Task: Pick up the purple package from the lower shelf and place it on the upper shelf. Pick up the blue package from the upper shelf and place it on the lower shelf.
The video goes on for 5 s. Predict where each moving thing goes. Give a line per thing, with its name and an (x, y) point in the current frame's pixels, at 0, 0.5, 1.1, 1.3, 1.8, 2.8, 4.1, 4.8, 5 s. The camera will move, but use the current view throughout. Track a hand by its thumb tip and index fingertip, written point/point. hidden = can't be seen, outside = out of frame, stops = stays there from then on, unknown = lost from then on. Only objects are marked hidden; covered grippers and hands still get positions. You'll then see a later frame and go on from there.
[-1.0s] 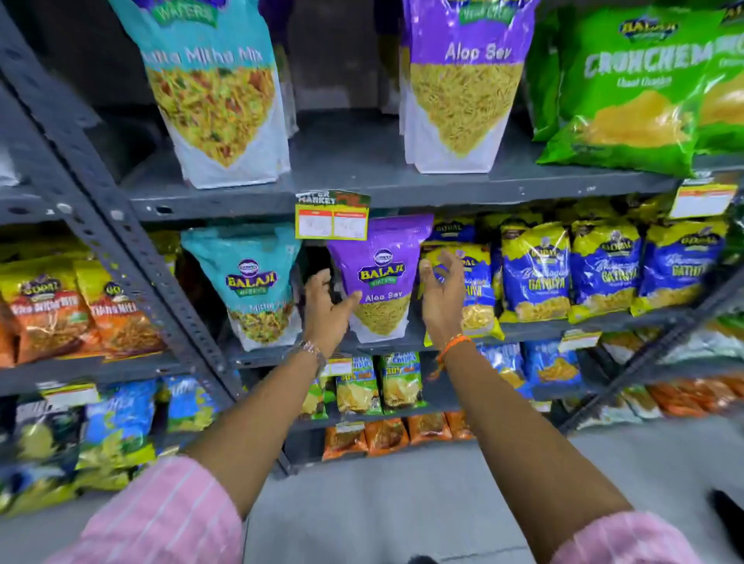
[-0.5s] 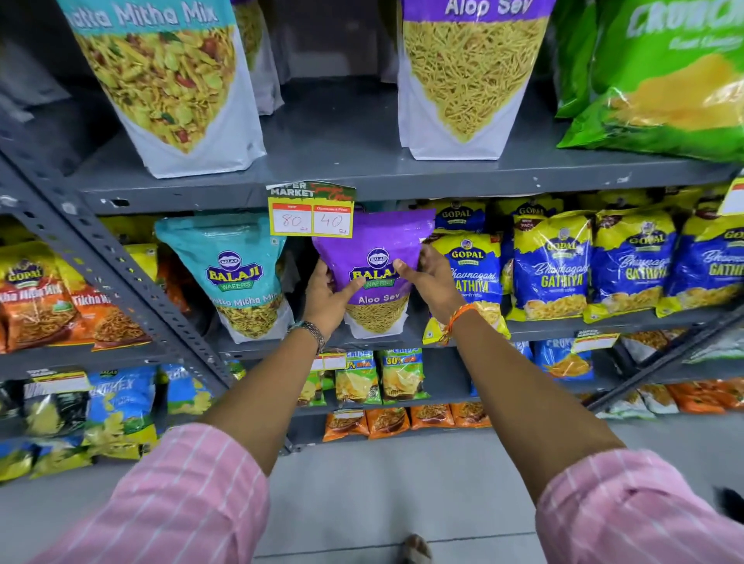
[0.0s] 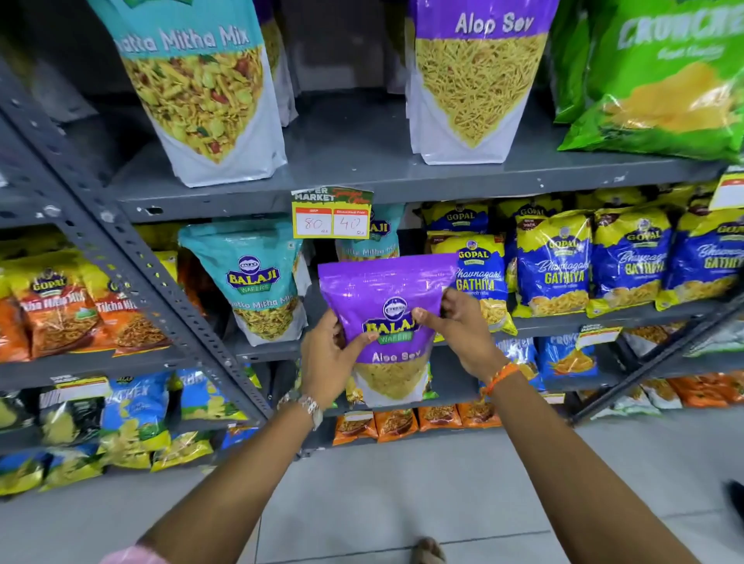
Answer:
purple Balaji Aloo Sev package: (389, 330) (366, 220) (320, 5) (322, 18) (316, 16) (321, 33) stops
teal Balaji Khatta Mitha Mix package: (195, 67) (195, 67) (195, 67) (195, 67) (195, 67) (185, 49) (293, 288) (371, 284) (368, 271)
left hand: (378, 333)/(361, 310) (339, 206)/(310, 186) outside outside (243, 26)/outside (189, 136)/(140, 101) (273, 373)/(242, 312) (368, 333)/(351, 301) (362, 318)/(344, 283)
right hand: (414, 311)/(416, 297) (408, 168)/(408, 146) outside outside outside/(375, 5) (204, 124)/(216, 96) (306, 344)/(310, 294) (387, 322)/(392, 297) (386, 302)/(397, 275)

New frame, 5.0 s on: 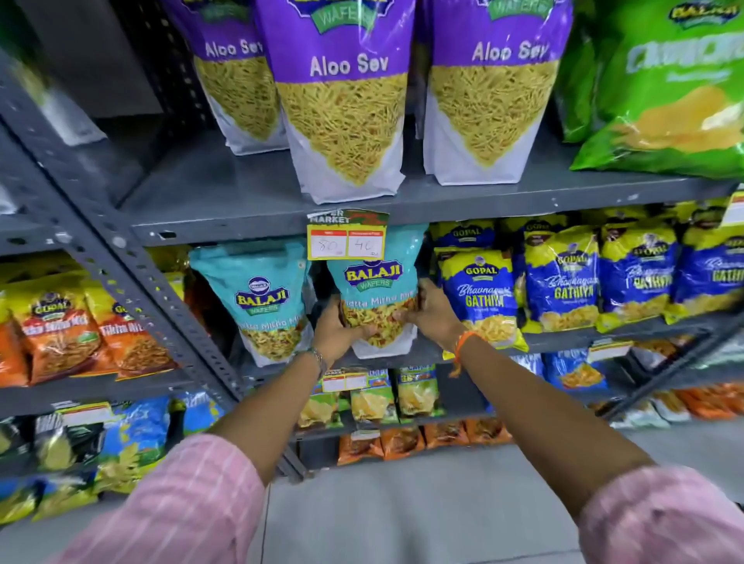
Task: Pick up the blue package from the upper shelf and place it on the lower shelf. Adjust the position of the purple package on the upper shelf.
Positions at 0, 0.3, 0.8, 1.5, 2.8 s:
purple Balaji Aloo Sev package: (343, 70) (343, 70) (343, 70) (343, 70) (234, 37)
left hand: (373, 337)/(353, 301) (375, 330)/(351, 295) (363, 331)/(346, 303) (351, 332)/(333, 310) (237, 115)/(199, 78)
right hand: (396, 320)/(407, 293) (395, 319)/(405, 287) (399, 324)/(405, 297) (404, 318)/(425, 292) (250, 124)/(295, 91)

